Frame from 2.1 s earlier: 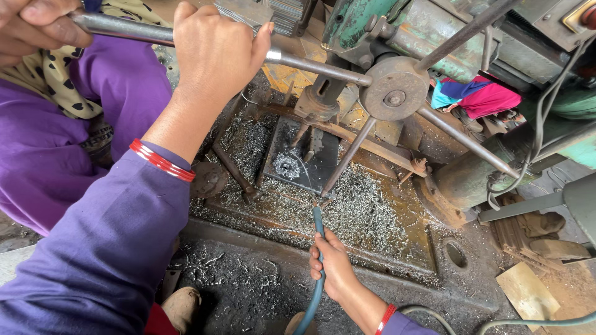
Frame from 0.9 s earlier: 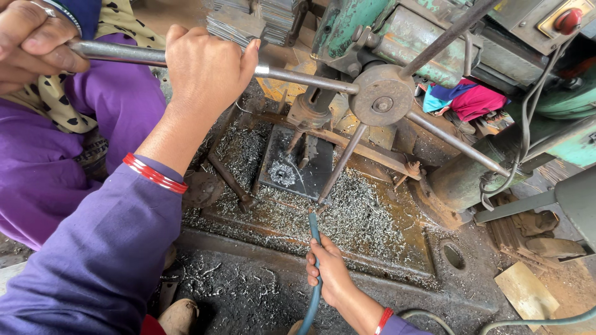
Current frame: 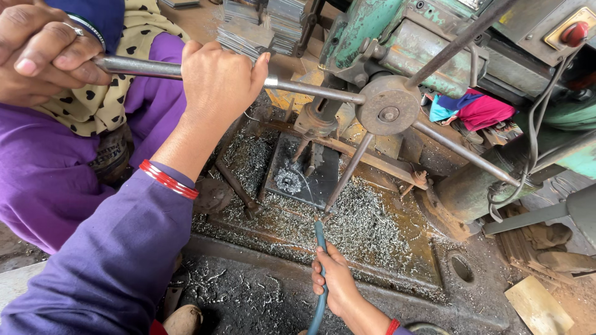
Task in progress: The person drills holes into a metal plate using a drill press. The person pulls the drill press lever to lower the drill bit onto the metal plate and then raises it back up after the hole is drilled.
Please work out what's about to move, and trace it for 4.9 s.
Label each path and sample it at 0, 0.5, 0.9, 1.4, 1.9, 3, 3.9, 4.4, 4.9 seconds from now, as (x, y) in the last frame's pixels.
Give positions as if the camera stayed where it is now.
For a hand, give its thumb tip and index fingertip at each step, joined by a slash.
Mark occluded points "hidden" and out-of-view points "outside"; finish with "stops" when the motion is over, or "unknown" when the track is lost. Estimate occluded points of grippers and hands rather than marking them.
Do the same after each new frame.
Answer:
left hand: (264, 55)/(236, 81) (265, 57)/(237, 82) (266, 58)/(237, 83) (266, 62)/(238, 84) (265, 62)/(237, 84) (264, 66)/(236, 90) (262, 67)/(232, 91) stops

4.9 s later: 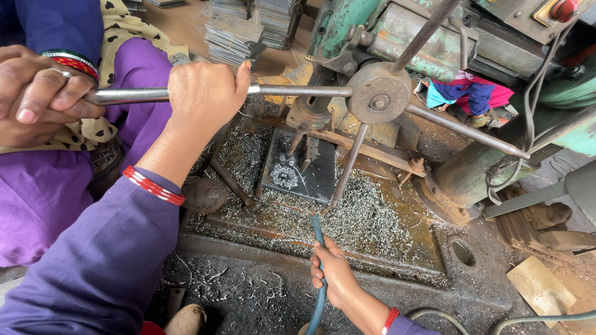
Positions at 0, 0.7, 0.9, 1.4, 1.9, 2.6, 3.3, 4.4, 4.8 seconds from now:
left hand: (246, 67)/(218, 91) (248, 68)/(224, 88) (248, 68)/(223, 89) (248, 69)/(223, 91) (254, 66)/(225, 87) (271, 92)/(251, 89) (264, 94)/(249, 90) (263, 98)/(248, 95) (262, 99)/(247, 96)

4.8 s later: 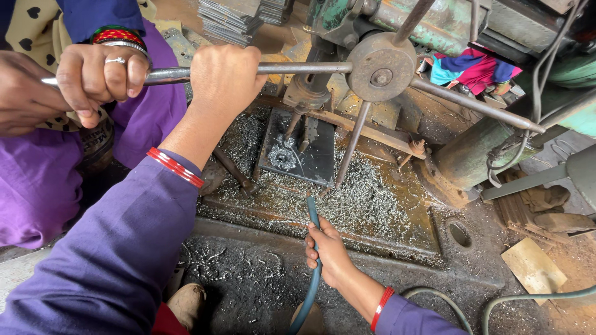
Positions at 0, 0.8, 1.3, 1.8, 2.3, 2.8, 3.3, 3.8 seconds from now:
blue-green coolant hose: (318, 259) (285, 232) (301, 224) (330, 227) (323, 220) (299, 233) (303, 238) (304, 237)
left hand: (261, 72)/(246, 69) (270, 74)/(259, 69) (264, 69)/(256, 63) (269, 68)/(255, 67) (267, 72)/(256, 69) stops
right hand: (310, 226)/(305, 219) (283, 199)/(291, 189) (295, 196)/(294, 186) (314, 195)/(317, 188) (308, 191)/(314, 179) (289, 202)/(295, 193) (297, 204)/(302, 196) (297, 205)/(303, 194)

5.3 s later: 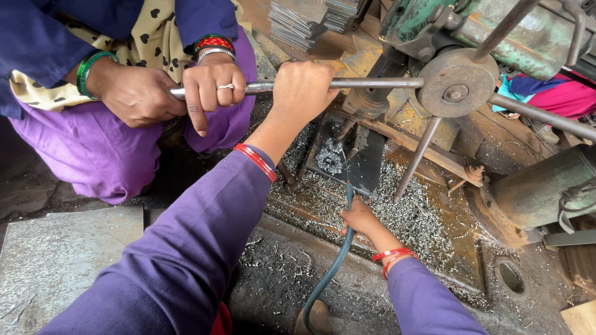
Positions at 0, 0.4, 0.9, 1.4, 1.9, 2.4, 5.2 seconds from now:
blue-green coolant hose: (347, 242) (348, 244) (348, 244) (351, 240) (353, 241) (353, 233) (359, 203)
left hand: (336, 86)/(322, 84) (338, 87)/(323, 86) (337, 87)/(323, 86) (303, 103)/(273, 39) (261, 64)/(243, 36) (225, 31)/(205, 62) (357, 99)/(346, 97)
right hand: (342, 212)/(350, 199) (344, 214)/(351, 199) (343, 214)/(349, 202) (344, 215)/(349, 207) (346, 219)/(350, 211) (346, 216)/(350, 207) (342, 208)/(347, 197)

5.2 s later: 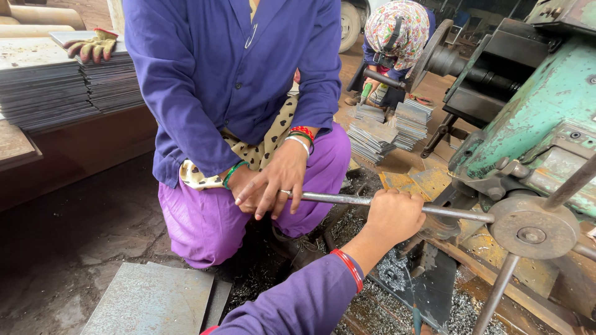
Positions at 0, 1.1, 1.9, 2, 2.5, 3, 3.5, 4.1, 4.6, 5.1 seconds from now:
spoked metal drill press feed lever: (533, 226) (523, 219) (524, 219) (525, 219) (523, 218) stops
blue-green coolant hose: (417, 322) outside outside outside outside outside stops
left hand: (420, 213)/(409, 209) (411, 208)/(403, 202) stops
right hand: (396, 323)/(402, 311) (393, 329)/(399, 323) stops

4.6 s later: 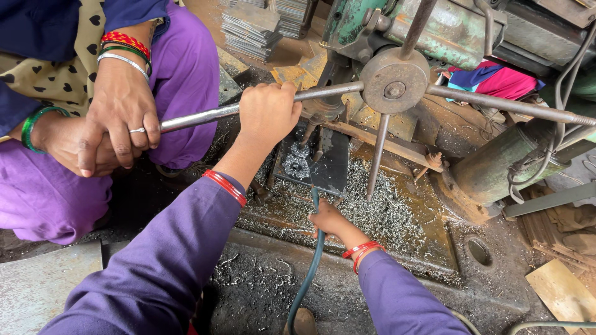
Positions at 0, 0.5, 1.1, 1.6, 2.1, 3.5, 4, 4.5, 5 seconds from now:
spoked metal drill press feed lever: (395, 81) (395, 81) (396, 81) (395, 81) (392, 153) stops
left hand: (295, 103)/(285, 99) (295, 102)/(286, 100) (296, 105)/(287, 101) (296, 106)/(286, 103) (264, 118)/(255, 100) unknown

